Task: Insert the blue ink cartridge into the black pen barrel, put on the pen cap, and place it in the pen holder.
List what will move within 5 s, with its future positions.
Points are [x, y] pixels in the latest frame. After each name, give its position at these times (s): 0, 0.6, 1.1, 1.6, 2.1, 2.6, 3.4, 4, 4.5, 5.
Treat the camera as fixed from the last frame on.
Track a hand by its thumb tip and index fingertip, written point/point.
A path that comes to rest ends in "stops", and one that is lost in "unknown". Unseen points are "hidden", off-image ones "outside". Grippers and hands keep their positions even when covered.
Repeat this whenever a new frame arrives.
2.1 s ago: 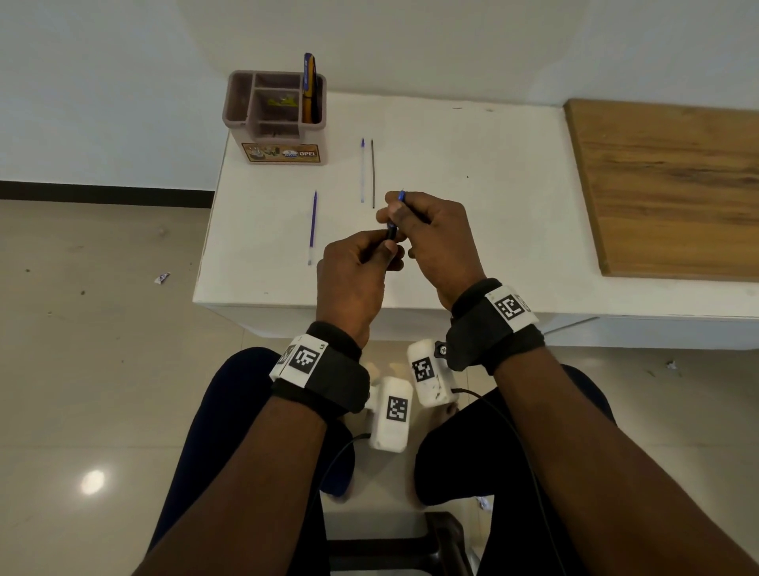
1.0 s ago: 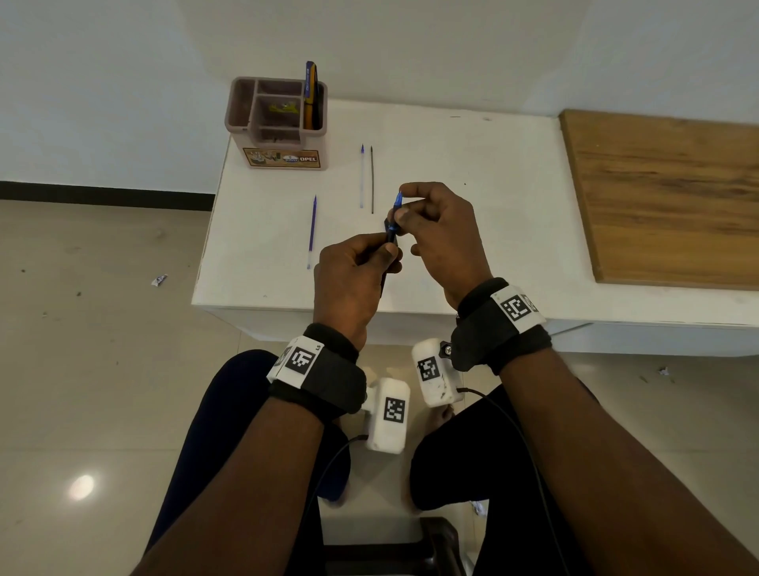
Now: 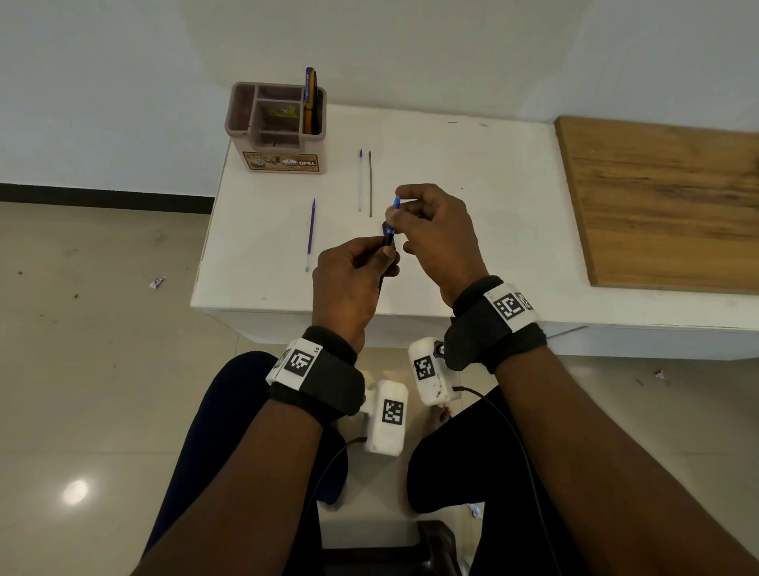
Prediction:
black pen barrel: [385, 252] [384, 251] [383, 249] [382, 257] [383, 255] [372, 250] [369, 245] [359, 235] [360, 229] [353, 230]
black pen grip with blue tip: [393, 215] [393, 209] [406, 165] [398, 177] [411, 141] [410, 240] stops
empty clear ink cartridge: hidden hidden [393, 210] [390, 214] [395, 201] [381, 195] [375, 194] [391, 134] [381, 179] [376, 184]
left hand: [384, 248]/[387, 237] [383, 246]/[386, 234] [383, 249]/[385, 236] [383, 248]/[380, 222] [382, 253]/[383, 229] [376, 252]/[375, 228] [370, 249]/[369, 225] [361, 240]/[356, 218] [364, 236]/[361, 223] [356, 237]/[354, 223]
right hand: [394, 212]/[398, 193] [398, 208]/[403, 194] [411, 161]/[414, 150] [401, 172]/[403, 161] [416, 133]/[417, 125] [405, 240]/[415, 237] [376, 199]/[377, 192] [394, 126]/[393, 121] [373, 173]/[385, 173] [371, 168]/[385, 172]

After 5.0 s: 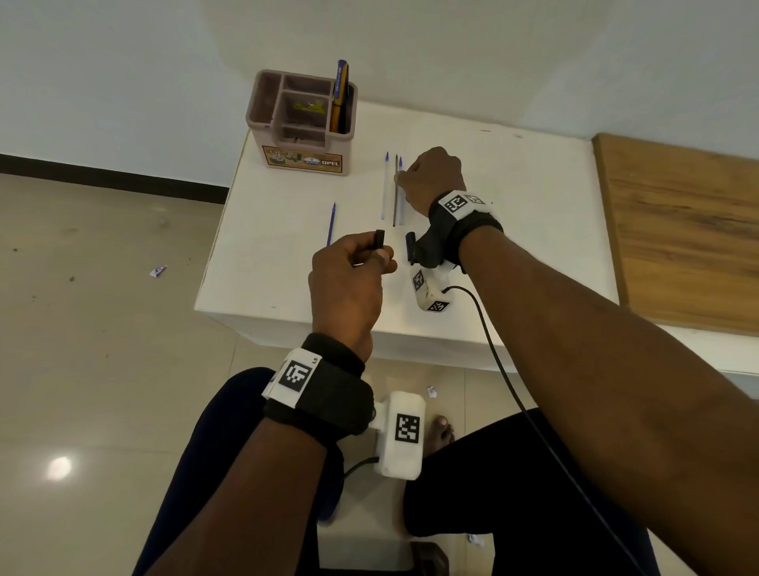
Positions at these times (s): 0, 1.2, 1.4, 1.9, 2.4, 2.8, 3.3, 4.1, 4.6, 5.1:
black pen barrel: [378, 242] [309, 243] [327, 239] [407, 248] [421, 250] [416, 248] [410, 246] [410, 249] [404, 252] [407, 254]
black pen grip with blue tip: [439, 266] [439, 266] [439, 266] [439, 266] [439, 266] [439, 266] [439, 266] [439, 266] [434, 262] [455, 219]
blue ink cartridge: [331, 229] [341, 245] [362, 221] [453, 171] [467, 182] [462, 178] [428, 213] [424, 219] [418, 228] [421, 228]
left hand: [381, 250]/[379, 235] [315, 249]/[310, 233] [332, 246]/[326, 231] [410, 258]/[413, 239] [424, 259]/[424, 241] [419, 258]/[420, 239] [413, 252]/[414, 234] [414, 254]/[415, 237] [408, 261]/[408, 244] [412, 263]/[413, 246]
right hand: [397, 173]/[411, 179] [323, 229]/[346, 216] [348, 196]/[372, 218] [453, 162]/[458, 172] [462, 171]/[470, 180] [461, 167]/[468, 176] [428, 200]/[434, 211] [424, 221]/[424, 230] [434, 254]/[446, 252] [466, 204]/[460, 203]

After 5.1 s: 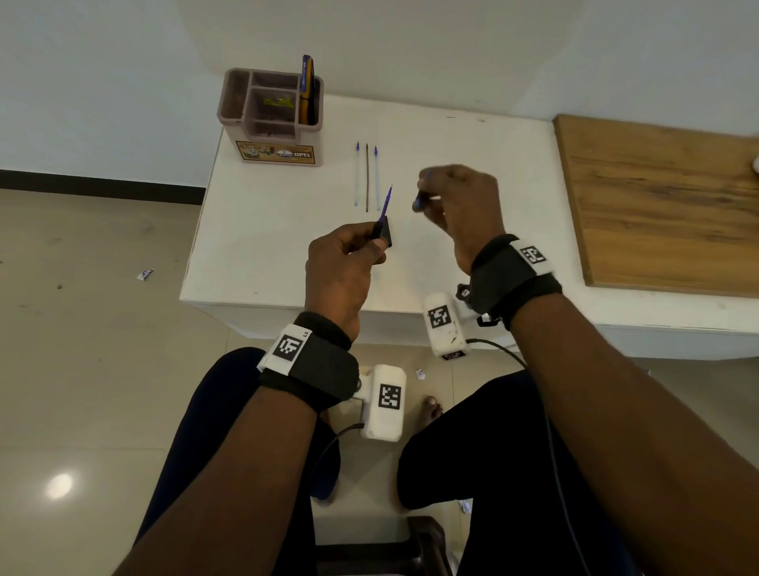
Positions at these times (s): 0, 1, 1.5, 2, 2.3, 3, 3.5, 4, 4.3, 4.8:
black pen grip with blue tip: [420, 200] [410, 168] [392, 197] [388, 206] stops
right hand: [428, 184]/[422, 183] [414, 162]/[412, 158] [395, 191]/[395, 185] [385, 200]/[391, 199] [369, 192]/[396, 215] [392, 195]/[387, 193] [387, 195]/[388, 205] [384, 195]/[394, 204] [392, 198]/[387, 205] [397, 198]/[391, 202]

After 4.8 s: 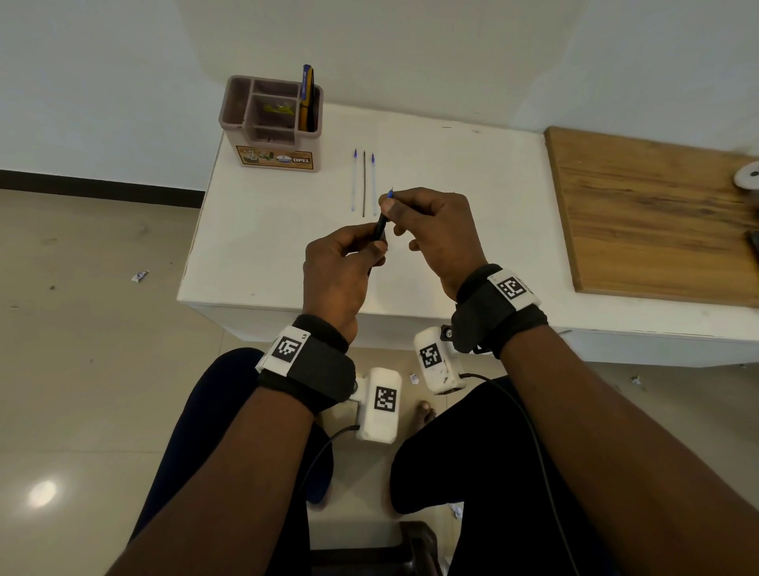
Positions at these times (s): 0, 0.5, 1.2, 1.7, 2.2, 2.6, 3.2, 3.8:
black pen barrel: [376, 241] [375, 253] [355, 238] [356, 239] [383, 245] [383, 241] [374, 233] [337, 172]
black pen grip with blue tip: [385, 207] [382, 206] [363, 208] [365, 209] [394, 212] hidden hidden hidden
black pen cap: [383, 237] [383, 237] [383, 237] [378, 231] [410, 179] [400, 199] [383, 192] [331, 83]
left hand: [379, 244]/[379, 227] [379, 244]/[380, 229] [358, 244]/[355, 231] [359, 244]/[356, 231] [381, 249]/[384, 236] [384, 241]/[386, 228] [373, 238]/[374, 222] [311, 190]/[305, 178]
right hand: [394, 203]/[388, 207] [392, 205]/[383, 198] [380, 213]/[384, 221] [376, 227]/[385, 229] [412, 171]/[411, 164] [398, 195]/[401, 178] [378, 199]/[390, 176] [343, 121]/[360, 77]

